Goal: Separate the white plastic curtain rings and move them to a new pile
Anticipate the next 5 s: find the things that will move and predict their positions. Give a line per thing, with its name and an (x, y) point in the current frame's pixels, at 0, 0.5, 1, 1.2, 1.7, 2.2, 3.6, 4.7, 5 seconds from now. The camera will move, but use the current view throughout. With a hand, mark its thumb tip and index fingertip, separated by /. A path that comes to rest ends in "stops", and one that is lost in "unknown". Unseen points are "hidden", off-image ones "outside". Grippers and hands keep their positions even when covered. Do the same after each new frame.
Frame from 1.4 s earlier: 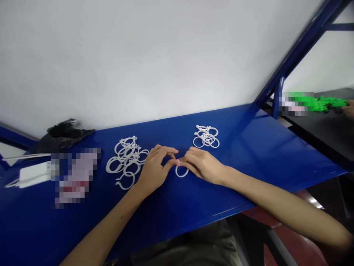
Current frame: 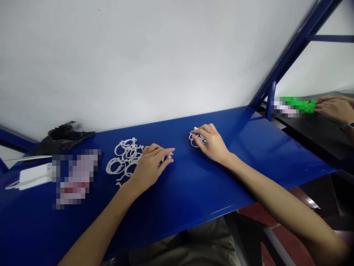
white plastic curtain ring: (166, 157) (174, 168) (177, 161) (186, 158) (183, 162) (182, 174) hidden hidden hidden
white plastic curtain ring: hidden hidden hidden (167, 153) (169, 147) (169, 147) (181, 156) (192, 135) (193, 129)
left hand: (171, 158)/(174, 151) (179, 162)/(181, 159) (176, 166)/(174, 157) (169, 161)/(169, 157) (176, 161)/(176, 155) (174, 160)/(174, 166) (174, 159)/(178, 151) (158, 149)/(153, 143) (148, 150)/(145, 147)
right hand: (194, 137)/(191, 134) (181, 159)/(177, 158) (184, 156)/(180, 154) (185, 155)/(181, 153) (184, 156)/(181, 156) (181, 169)/(178, 172) (185, 155)/(182, 147) (194, 132)/(192, 132) (197, 125)/(197, 126)

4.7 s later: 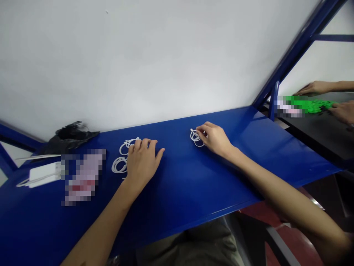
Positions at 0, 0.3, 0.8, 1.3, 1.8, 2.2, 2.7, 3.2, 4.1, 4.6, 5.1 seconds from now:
white plastic curtain ring: hidden hidden hidden (167, 156) (183, 156) (184, 158) (186, 159) (178, 155) (180, 164) (206, 131) hidden
white plastic curtain ring: hidden hidden hidden (171, 161) (181, 165) (178, 166) (173, 163) (167, 161) (167, 163) (168, 161) (174, 166)
left hand: (162, 149)/(157, 143) (152, 150)/(149, 147) (160, 152)/(163, 149) (175, 155)/(173, 152) (175, 155)/(176, 152) (175, 159)/(176, 160) (179, 160)/(183, 157) (169, 150)/(171, 151) (176, 154)/(175, 157) (165, 162)/(176, 155) (171, 158)/(170, 161)
right hand: (197, 132)/(196, 132) (200, 125)/(199, 126) (200, 123)/(200, 125) (171, 168)/(175, 161) (182, 151)/(177, 153) (183, 154)/(175, 149) (182, 154)/(177, 150) (181, 158)/(177, 154) (180, 160)/(176, 159) (204, 127)/(202, 126) (204, 125)/(202, 126)

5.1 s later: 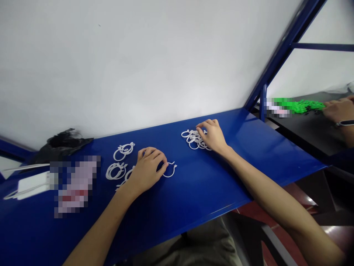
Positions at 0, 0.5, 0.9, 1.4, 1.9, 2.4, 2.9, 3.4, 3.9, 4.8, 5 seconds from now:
white plastic curtain ring: (169, 169) (172, 162) (179, 167) (174, 163) (179, 169) (178, 172) (177, 164) (177, 166) (180, 166) (195, 137) hidden
left hand: (167, 162)/(166, 164) (167, 158)/(164, 164) (174, 162)/(174, 158) (171, 158)/(166, 161) (174, 160)/(171, 162) (172, 160)/(171, 165) (171, 158)/(169, 161) (173, 162)/(171, 159) (174, 163)/(174, 166) (151, 153)/(151, 151) (154, 156)/(154, 155)
right hand: (198, 128)/(196, 129) (174, 164)/(177, 162) (176, 161)/(174, 161) (177, 161)/(171, 158) (178, 165)/(171, 164) (180, 165)/(171, 168) (177, 160)/(172, 157) (178, 160)/(171, 159) (178, 161)/(173, 161) (191, 136)/(189, 134) (191, 136)/(191, 135)

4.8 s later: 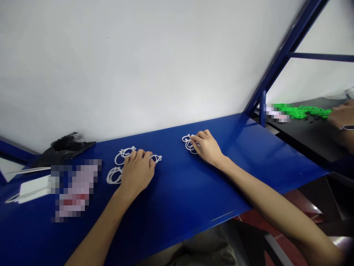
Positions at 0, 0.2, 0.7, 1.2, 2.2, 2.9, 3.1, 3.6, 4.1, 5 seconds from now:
white plastic curtain ring: (155, 159) (157, 162) (165, 162) (175, 167) (180, 170) (178, 164) (178, 165) (179, 170) (187, 144) hidden
left hand: (151, 158)/(152, 155) (154, 160)/(154, 159) (158, 158)/(157, 161) (167, 163)/(166, 167) (167, 161)/(165, 163) (171, 164)/(171, 163) (170, 164)/(171, 163) (170, 165)/(176, 165) (166, 164)/(166, 157) (171, 165)/(173, 164)
right hand: (192, 141)/(190, 138) (191, 140)/(191, 139) (185, 149)/(182, 146) (176, 170)/(174, 168) (179, 163)/(177, 165) (182, 154)/(177, 153) (177, 160)/(175, 155) (178, 165)/(179, 169) (187, 144)/(183, 144) (176, 174)/(176, 167)

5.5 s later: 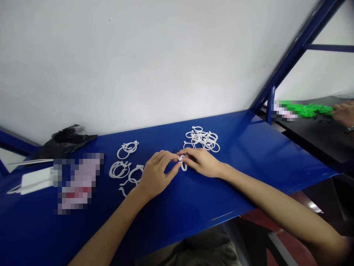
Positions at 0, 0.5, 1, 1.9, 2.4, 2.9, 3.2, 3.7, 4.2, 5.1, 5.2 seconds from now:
white plastic curtain ring: (183, 164) (180, 160) (185, 165) (187, 160) (207, 132) hidden hidden hidden hidden hidden hidden
white plastic curtain ring: hidden hidden hidden hidden (138, 148) (154, 148) (173, 154) (185, 156) (184, 158) (185, 162) (185, 165)
white plastic curtain ring: hidden hidden hidden hidden hidden (161, 157) (175, 166) (183, 167) (179, 168) (166, 164) hidden
white plastic curtain ring: hidden hidden hidden hidden hidden (159, 159) (172, 166) hidden hidden hidden hidden
left hand: (178, 162)/(178, 160) (175, 159)/(170, 165) (177, 160)/(178, 155) (170, 156)/(168, 152) (141, 150)/(139, 148) (149, 145)/(149, 148) (167, 152)/(167, 157) (177, 162)/(180, 156) (176, 162)/(176, 161) (173, 160)/(181, 150) (178, 163)/(183, 158)
right hand: (182, 158)/(177, 155) (184, 160)/(183, 158) (183, 161)/(179, 161) (186, 156)/(182, 154) (205, 129)/(201, 129) (202, 130)/(198, 125) (179, 161)/(177, 155) (186, 155)/(180, 153) (185, 155)/(178, 155) (183, 156)/(183, 157) (181, 160)/(181, 161)

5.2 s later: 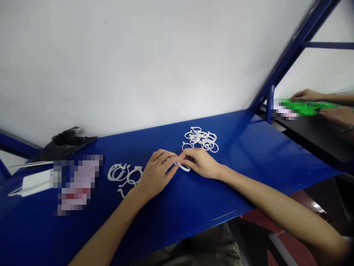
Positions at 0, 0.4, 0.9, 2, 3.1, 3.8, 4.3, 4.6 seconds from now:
white plastic curtain ring: (184, 166) (179, 162) (180, 172) (208, 131) hidden hidden hidden hidden
white plastic curtain ring: hidden hidden hidden (164, 164) (173, 161) (182, 165) (183, 170) (187, 153)
white plastic curtain ring: hidden hidden hidden (161, 165) hidden hidden hidden (167, 162)
left hand: (177, 164)/(182, 159) (177, 162)/(175, 158) (177, 162)/(174, 164) (163, 159)/(166, 160) (168, 156)/(164, 165) (175, 160)/(176, 161) (173, 161)/(175, 157) (176, 162)/(171, 152)
right hand: (180, 161)/(180, 162) (181, 161)/(177, 155) (179, 165)/(179, 168) (212, 127)/(210, 127) (182, 163)/(169, 159) (182, 160)/(175, 159) (183, 164)/(181, 165) (187, 149)/(186, 147)

